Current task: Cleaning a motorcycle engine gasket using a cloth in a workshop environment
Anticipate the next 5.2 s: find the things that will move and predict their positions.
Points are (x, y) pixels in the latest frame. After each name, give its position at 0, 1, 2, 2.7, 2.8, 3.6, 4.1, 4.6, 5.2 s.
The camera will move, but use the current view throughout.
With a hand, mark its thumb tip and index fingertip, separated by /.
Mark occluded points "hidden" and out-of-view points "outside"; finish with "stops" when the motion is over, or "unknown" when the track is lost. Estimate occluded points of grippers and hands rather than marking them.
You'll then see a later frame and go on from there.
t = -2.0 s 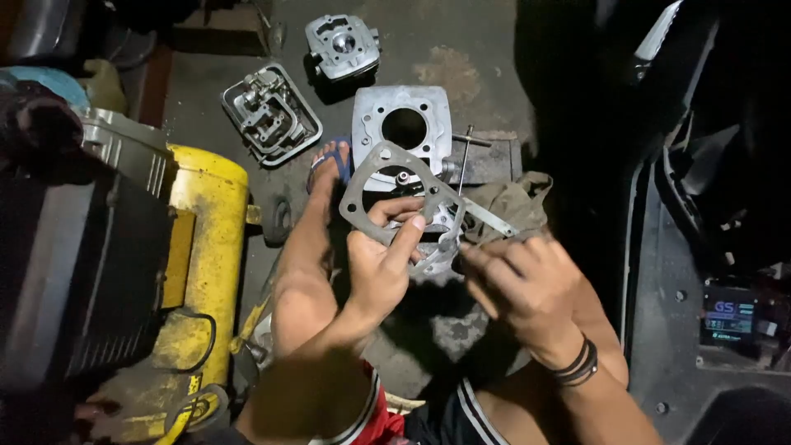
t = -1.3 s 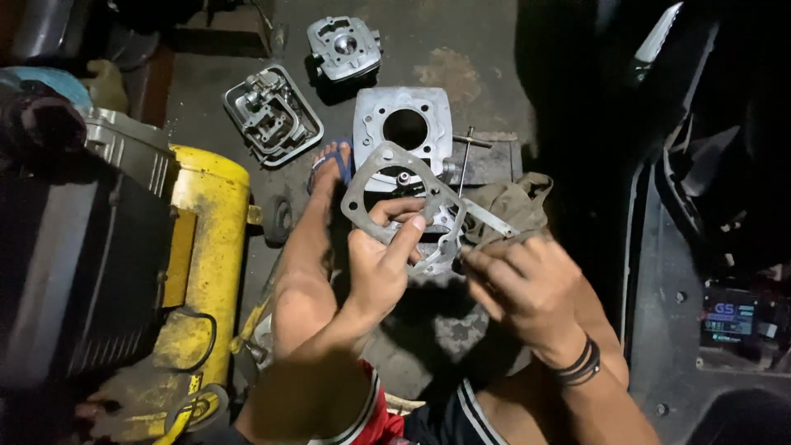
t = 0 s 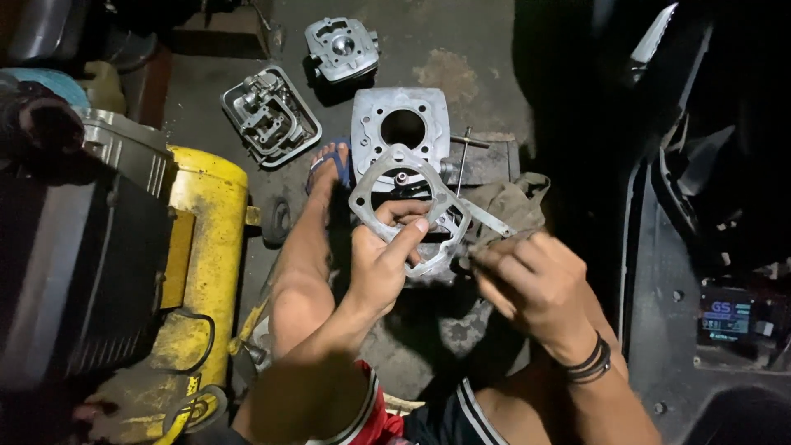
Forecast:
grey metal engine gasket: (409, 209) (435, 219) (447, 226) (433, 222) (433, 223) (435, 225) stops
small dark scrap of abrasive cloth: (465, 257) (549, 226) (492, 224) (473, 227) (471, 227) (486, 229) (469, 243) (484, 237) (477, 245)
left hand: (426, 224)/(426, 210) (444, 233)/(449, 217) (465, 238)/(468, 216) (453, 240)/(457, 211) (450, 242)/(456, 213) (455, 246)/(459, 218) stops
right hand: (475, 263)/(475, 257) (565, 236)/(560, 229) (503, 224)/(513, 218) (479, 226)/(497, 242) (478, 228)/(488, 234) (492, 226)/(511, 254) (480, 246)/(486, 260) (505, 233)/(518, 251) (488, 241)/(498, 245)

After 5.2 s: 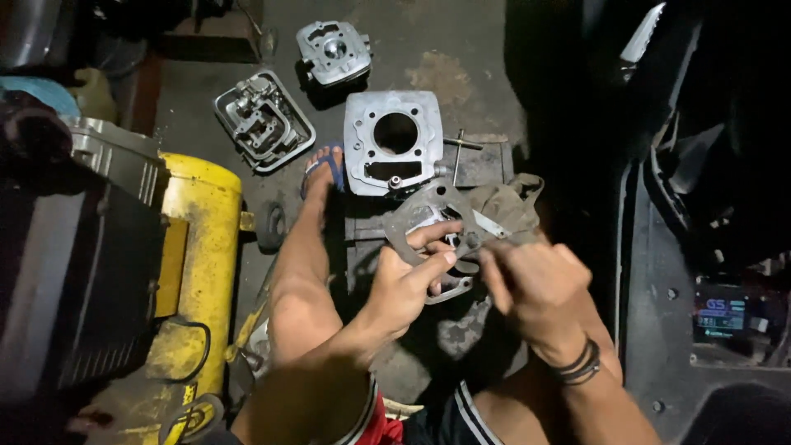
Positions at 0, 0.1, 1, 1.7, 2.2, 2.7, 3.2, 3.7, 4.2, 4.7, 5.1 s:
small dark scrap of abrasive cloth: (472, 253) (484, 238) (472, 259) (485, 247) (471, 241) (472, 241) (473, 245) (465, 256) stops
left hand: (452, 258)/(456, 229) (453, 258)/(457, 229) (453, 264)/(457, 233) (431, 235)/(452, 217) (418, 224)/(460, 211) (424, 232)/(443, 206) (420, 232)/(443, 208) (422, 231)/(446, 208) (418, 235)/(439, 210) (420, 236)/(434, 212) (420, 234)/(432, 205)
right hand: (483, 249)/(492, 253) (496, 240)/(503, 246) (488, 254)/(493, 251) (493, 249)/(496, 236) (479, 241)/(482, 237) (483, 240)/(489, 236) (485, 241)/(491, 241) (483, 246)/(493, 259) (474, 247)/(483, 250) (477, 247)/(484, 253) (475, 251)/(476, 254)

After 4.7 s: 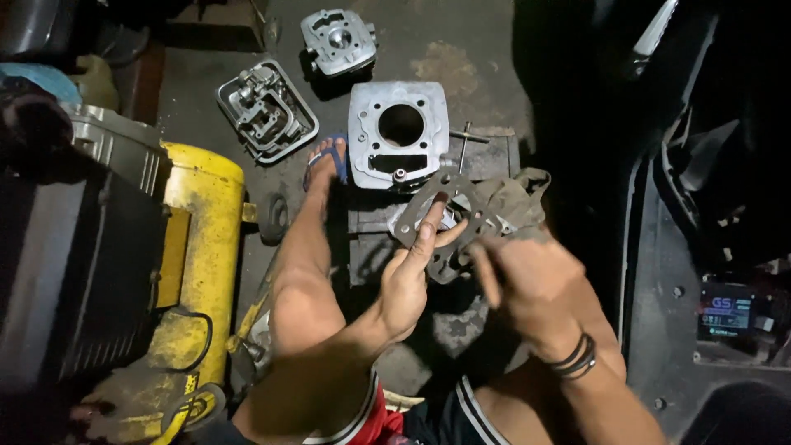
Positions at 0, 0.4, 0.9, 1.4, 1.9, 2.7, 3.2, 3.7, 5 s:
small dark scrap of abrasive cloth: (466, 251) (465, 249) (475, 233) (467, 227) (477, 227) (486, 228) (489, 229) (484, 238) (481, 245)
left hand: (424, 229)/(439, 205) (425, 227)/(437, 197) (424, 225)/(437, 197) (421, 221)/(436, 198) (452, 246)/(445, 199) (460, 243)/(445, 204) (461, 247)/(446, 208) (458, 244)/(444, 209) (457, 252)/(447, 230)
right hand: (483, 241)/(490, 246) (481, 245)/(482, 248) (482, 234)/(487, 231) (474, 229)/(478, 229) (488, 232)/(495, 232) (492, 228)/(506, 245) (497, 228)/(512, 242) (493, 230)/(504, 239) (488, 241)/(495, 246)

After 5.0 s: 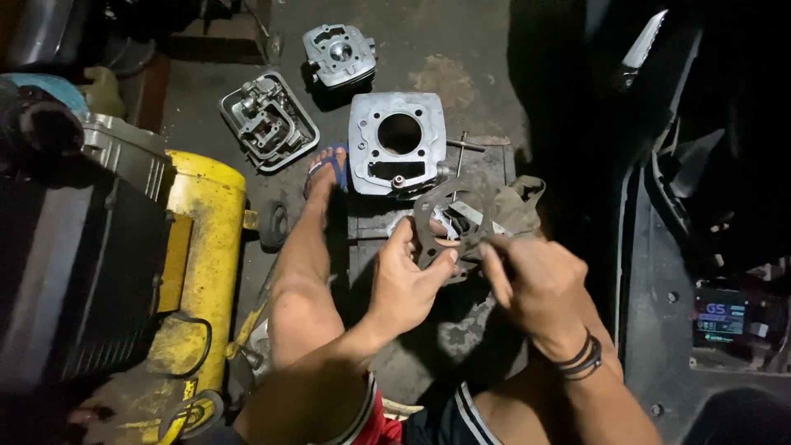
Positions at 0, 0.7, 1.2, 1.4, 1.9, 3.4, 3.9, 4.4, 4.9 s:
small dark scrap of abrasive cloth: (476, 247) (488, 233) (482, 238) (477, 239) (467, 249) (480, 240) (463, 249) (464, 250) (462, 255)
right hand: (483, 243)/(490, 248) (504, 235)/(500, 234) (496, 242)/(495, 237) (488, 242)/(488, 237) (477, 246)/(482, 246) (491, 236)/(503, 245) (472, 245)/(475, 250) (476, 247)/(481, 254) (470, 256)/(479, 261)

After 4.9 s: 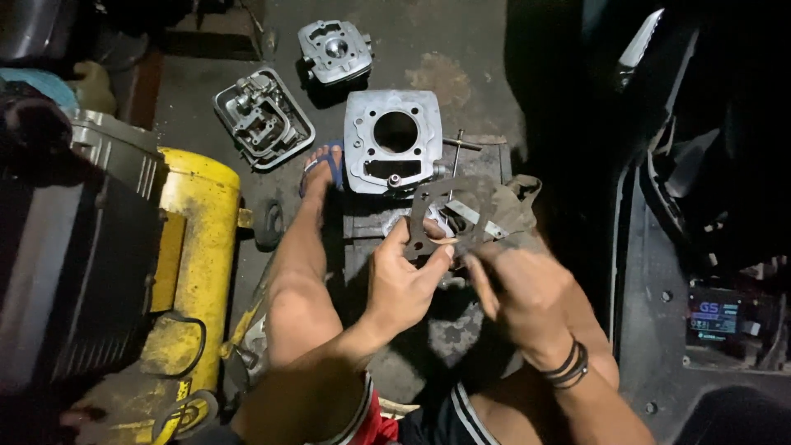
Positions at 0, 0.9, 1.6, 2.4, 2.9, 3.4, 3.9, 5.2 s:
small dark scrap of abrasive cloth: (462, 255) (476, 244) (480, 235) (469, 248) (467, 245) (466, 243) (481, 240) (476, 235)
right hand: (471, 255)/(480, 261) (484, 240)/(490, 243) (490, 236)/(491, 237) (475, 244)/(491, 261) (478, 248)/(483, 244) (476, 243)/(480, 245) (489, 237)/(509, 261) (484, 239)/(492, 243)

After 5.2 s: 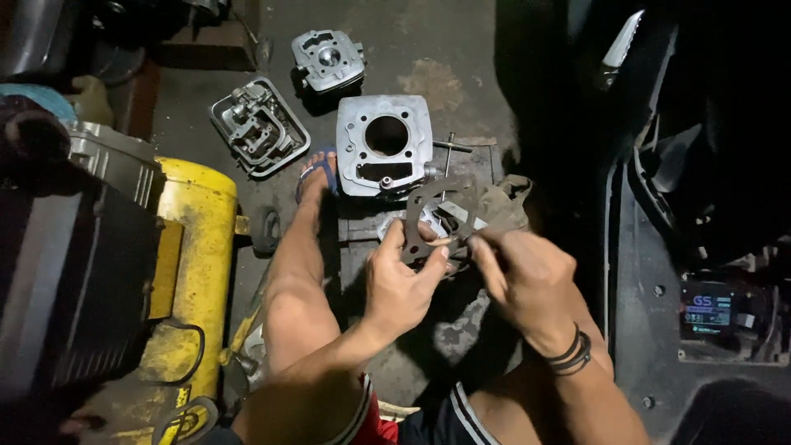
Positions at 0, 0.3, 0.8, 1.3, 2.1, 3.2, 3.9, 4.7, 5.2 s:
grey metal engine gasket: (440, 226) (439, 225) (438, 226) (439, 225) (442, 228) (439, 222) (436, 227) (481, 268) (493, 294)
small dark scrap of abrasive cloth: (467, 236) (476, 226) (472, 236) (464, 244) (468, 242) (479, 245) (513, 223) hidden hidden
left hand: (442, 252)/(432, 241) (443, 251)/(436, 241) (443, 249)/(434, 241) (443, 249)/(433, 240) (443, 254)/(433, 242) (428, 226)/(429, 213) (410, 221)/(424, 214) (455, 264)/(458, 238) (461, 275)/(462, 255)
right hand: (474, 239)/(483, 244) (486, 228)/(497, 243) (477, 238)/(487, 243) (473, 242)/(480, 243) (477, 239)/(486, 247) (490, 245)/(485, 245) (520, 222)/(519, 203) (482, 252)/(499, 244) (487, 276)/(505, 258)

